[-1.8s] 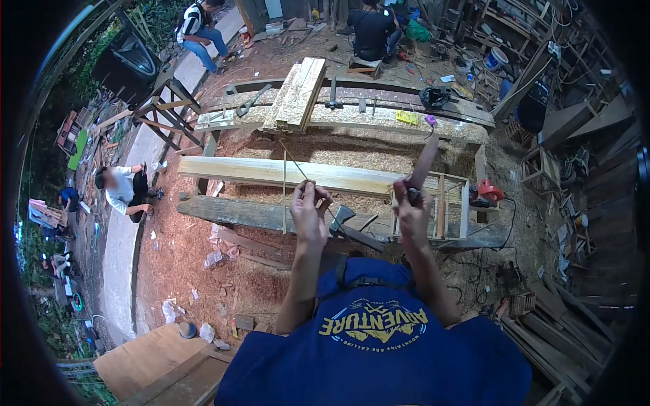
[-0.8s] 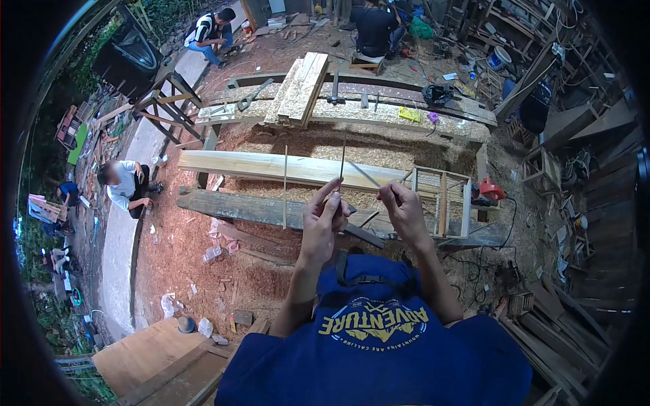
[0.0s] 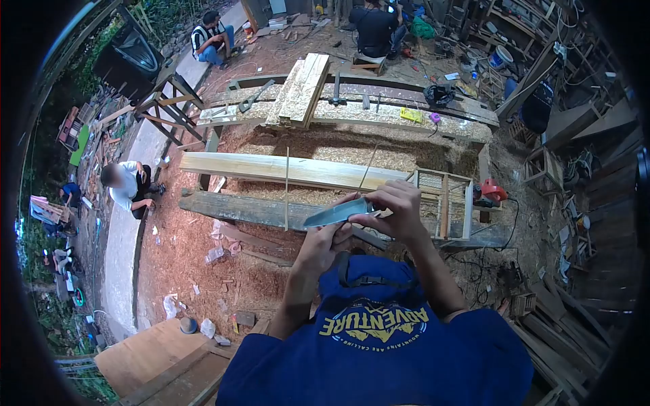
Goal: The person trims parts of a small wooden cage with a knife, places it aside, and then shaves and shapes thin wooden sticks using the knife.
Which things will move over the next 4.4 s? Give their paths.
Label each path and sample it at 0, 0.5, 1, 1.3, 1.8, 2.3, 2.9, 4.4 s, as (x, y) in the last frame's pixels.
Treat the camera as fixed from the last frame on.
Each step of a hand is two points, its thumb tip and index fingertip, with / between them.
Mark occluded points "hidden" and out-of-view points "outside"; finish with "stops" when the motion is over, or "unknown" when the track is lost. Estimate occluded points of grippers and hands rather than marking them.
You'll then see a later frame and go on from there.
knife with broad blade: (348, 211) (368, 188) (371, 182) (373, 179) (352, 204) (343, 212) (360, 196) (394, 159)
left hand: (343, 214)/(351, 195) (343, 212)/(353, 195) (343, 212)/(351, 195) (340, 217)/(348, 198) (334, 220)/(343, 211) (334, 220)/(334, 224) (339, 213)/(348, 199) (346, 216)/(356, 202)
right hand: (353, 220)/(370, 202) (365, 203)/(382, 189) (371, 196)/(388, 187) (370, 191)/(390, 183) (356, 209)/(371, 195) (348, 222)/(361, 205) (363, 202)/(377, 193) (369, 171)/(370, 159)

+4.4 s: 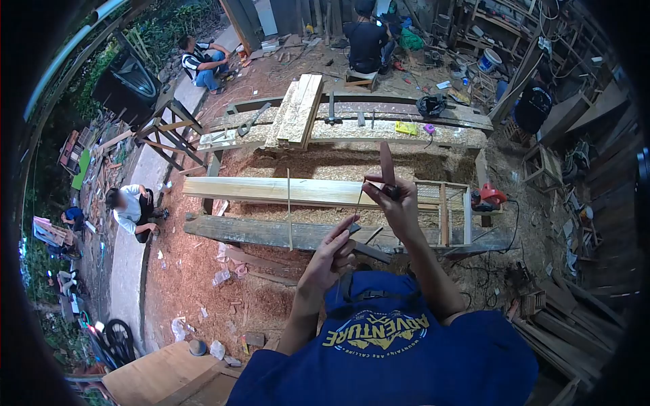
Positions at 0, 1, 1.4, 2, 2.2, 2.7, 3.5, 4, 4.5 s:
knife with broad blade: (388, 174) (375, 176) (378, 185) (393, 177) (398, 179) (369, 204) (391, 196) (435, 178) (413, 174)
thin wooden stick: (356, 211) (354, 218) (351, 216) (341, 212) (352, 215) (345, 220) (356, 223) (320, 217) (341, 225)
left hand: (346, 231)/(356, 217) (351, 213)/(358, 211) (347, 207)/(352, 207) (335, 203)/(342, 204) (350, 207)/(359, 207) (336, 208)/(345, 201) (351, 218)/(359, 212) (318, 212)/(325, 205) (333, 213)/(339, 203)
right hand: (365, 187)/(365, 176) (363, 200)/(362, 199) (366, 207)/(363, 204) (381, 196)/(379, 195) (386, 196)/(383, 197) (360, 227)/(359, 225) (375, 212)/(373, 210) (416, 188)/(412, 188) (401, 183)/(395, 191)

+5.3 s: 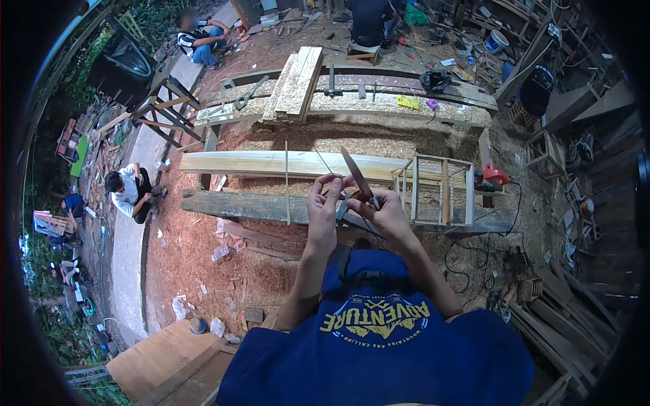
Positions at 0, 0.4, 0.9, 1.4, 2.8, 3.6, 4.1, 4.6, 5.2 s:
knife with broad blade: (359, 180) (363, 175) (383, 166) (440, 154) (353, 182) (387, 189) (360, 203) (296, 196) (276, 203)
thin wooden stick: (341, 189) (344, 187) (351, 188) (314, 182) (357, 199) (378, 202) (355, 209) (289, 205) (268, 206)
left hand: (338, 181)/(339, 178) (343, 190)/(347, 186) (349, 185)/(354, 183) (315, 184)/(319, 185) (348, 212)/(355, 195) (370, 209)/(377, 204) (350, 213)/(358, 206) (282, 211)/(291, 206) (265, 206)/(272, 206)
right hand: (350, 202)/(351, 203) (350, 197)/(349, 197) (367, 184)/(365, 188) (417, 163)/(415, 166) (368, 186)/(364, 196) (388, 194)/(383, 198) (361, 211)/(361, 215) (297, 200)/(298, 207) (276, 202)/(279, 214)

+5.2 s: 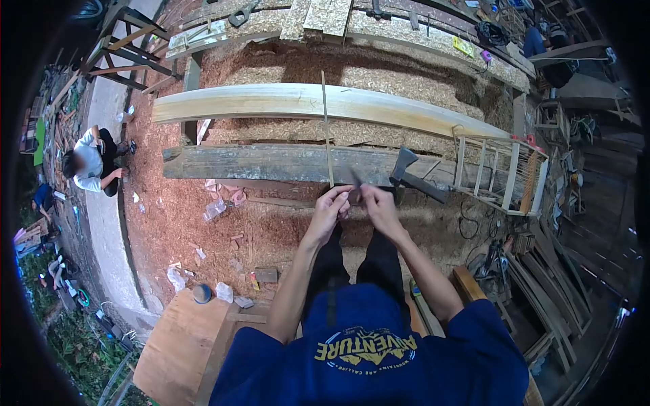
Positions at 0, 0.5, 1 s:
knife with broad blade: (359, 186) (382, 214) (418, 237)
thin wooden stick: (350, 192) (350, 220) (371, 238)
left hand: (346, 194)/(354, 192) (348, 222)/(352, 219) (376, 256)/(387, 238)
right hand: (364, 187)/(361, 200) (378, 224)/(384, 208) (390, 258)/(384, 246)

